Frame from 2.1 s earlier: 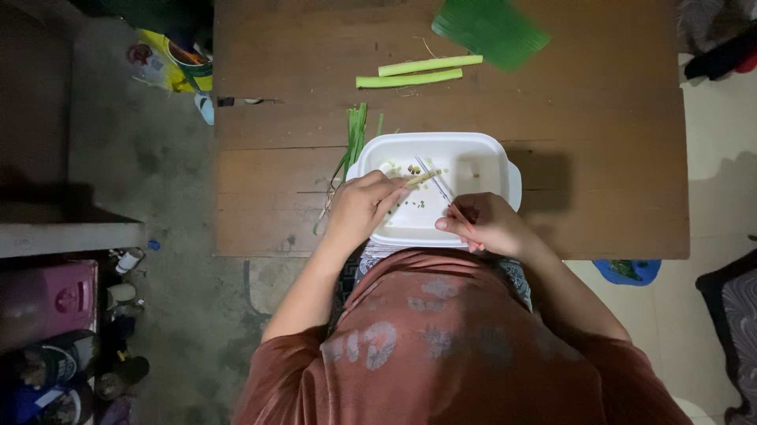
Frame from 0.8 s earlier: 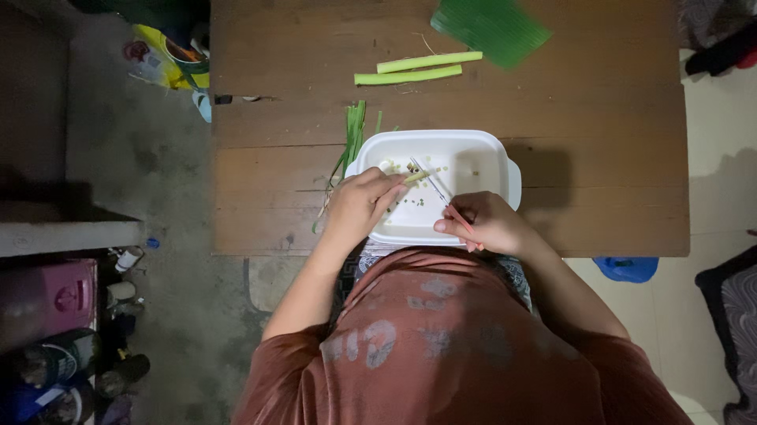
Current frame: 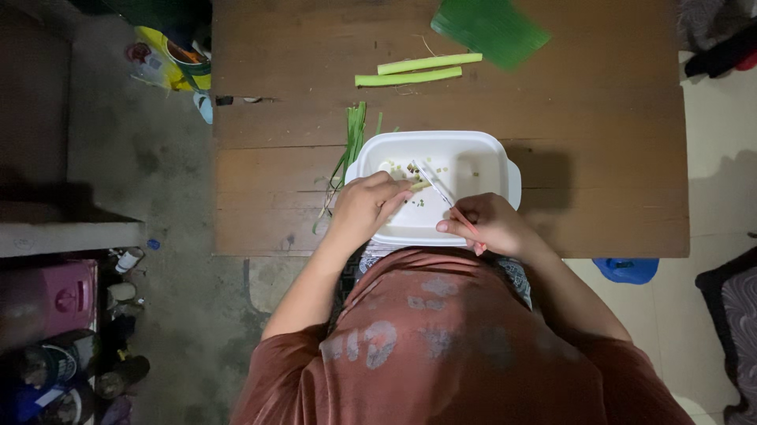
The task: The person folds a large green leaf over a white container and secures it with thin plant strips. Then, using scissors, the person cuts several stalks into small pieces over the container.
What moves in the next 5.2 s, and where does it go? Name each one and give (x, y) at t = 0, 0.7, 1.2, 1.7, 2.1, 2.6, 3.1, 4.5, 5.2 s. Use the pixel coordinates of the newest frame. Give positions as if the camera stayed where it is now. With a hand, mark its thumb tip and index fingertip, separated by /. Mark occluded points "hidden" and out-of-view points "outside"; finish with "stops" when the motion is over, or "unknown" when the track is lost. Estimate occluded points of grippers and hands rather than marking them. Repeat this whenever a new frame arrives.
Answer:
thin pale green stalk: (415, 187) (419, 179) (421, 185) (410, 172) (415, 176) (416, 182) stops
left hand: (410, 198)/(411, 187) (414, 190)/(413, 177) (416, 196)/(417, 185) (404, 183)/(404, 171) (413, 187)/(411, 176) (416, 192)/(413, 185) stops
right hand: (439, 227)/(457, 234) (432, 224)/(446, 228) (431, 227)/(444, 228) (437, 222)/(448, 227) (429, 226)/(445, 229) (428, 226)/(446, 234) (429, 224)/(445, 230) (423, 222)/(440, 229) (430, 226)/(449, 235)

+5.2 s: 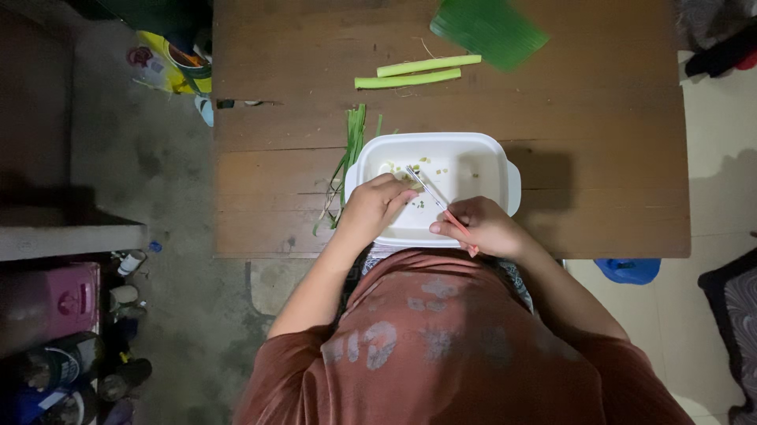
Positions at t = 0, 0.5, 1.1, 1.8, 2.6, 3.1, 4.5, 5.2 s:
left hand: (415, 197)/(413, 189) (415, 200)/(413, 191) (417, 200)/(416, 193) (416, 197)/(414, 188) (401, 182)/(403, 181) (409, 187)/(417, 190) (411, 181)/(419, 191) (404, 190)/(408, 194)

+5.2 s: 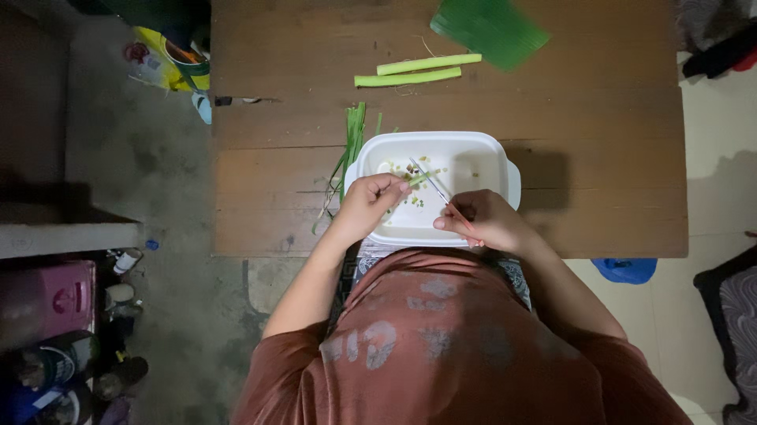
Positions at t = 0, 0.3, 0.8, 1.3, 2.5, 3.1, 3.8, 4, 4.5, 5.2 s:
left hand: (404, 188)/(409, 192) (405, 189)/(408, 192) (401, 186)/(407, 189) (407, 190)/(410, 193) (405, 187)/(410, 191) (409, 195)/(415, 196) (405, 184)/(409, 189) (405, 183)/(410, 188) (408, 180)/(414, 186) (388, 97)/(377, 97)

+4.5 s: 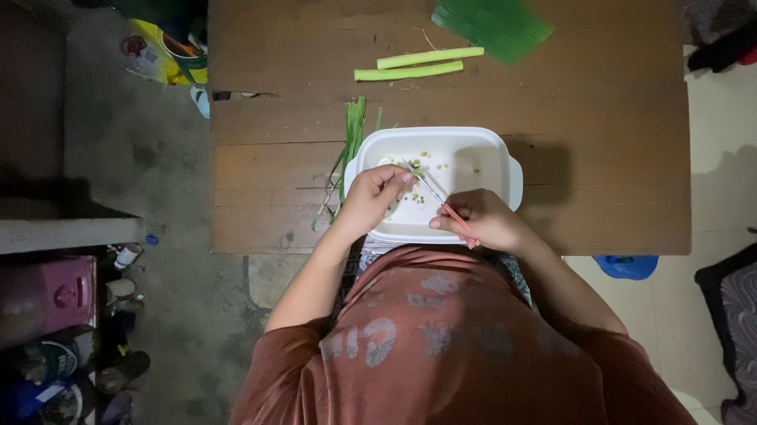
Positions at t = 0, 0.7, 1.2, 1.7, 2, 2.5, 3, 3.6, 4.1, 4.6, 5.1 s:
left hand: (408, 177)/(413, 183) (387, 92)/(376, 91) (384, 91)/(377, 93) (398, 171)/(401, 166) (405, 196)/(403, 176) (406, 198)/(408, 184) (404, 196)/(406, 183) (400, 189)/(400, 180) (405, 195)/(405, 184) (404, 184)/(401, 175) (409, 190)/(410, 178)

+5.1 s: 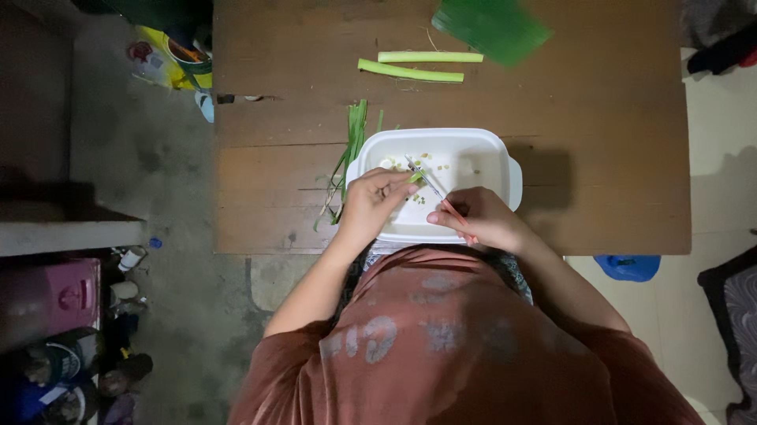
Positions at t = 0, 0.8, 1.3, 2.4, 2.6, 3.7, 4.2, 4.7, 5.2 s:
left hand: (410, 190)/(411, 178) (406, 192)/(411, 194) (404, 196)/(412, 196) (408, 194)/(413, 197) (408, 191)/(413, 194) (411, 190)/(417, 193) stops

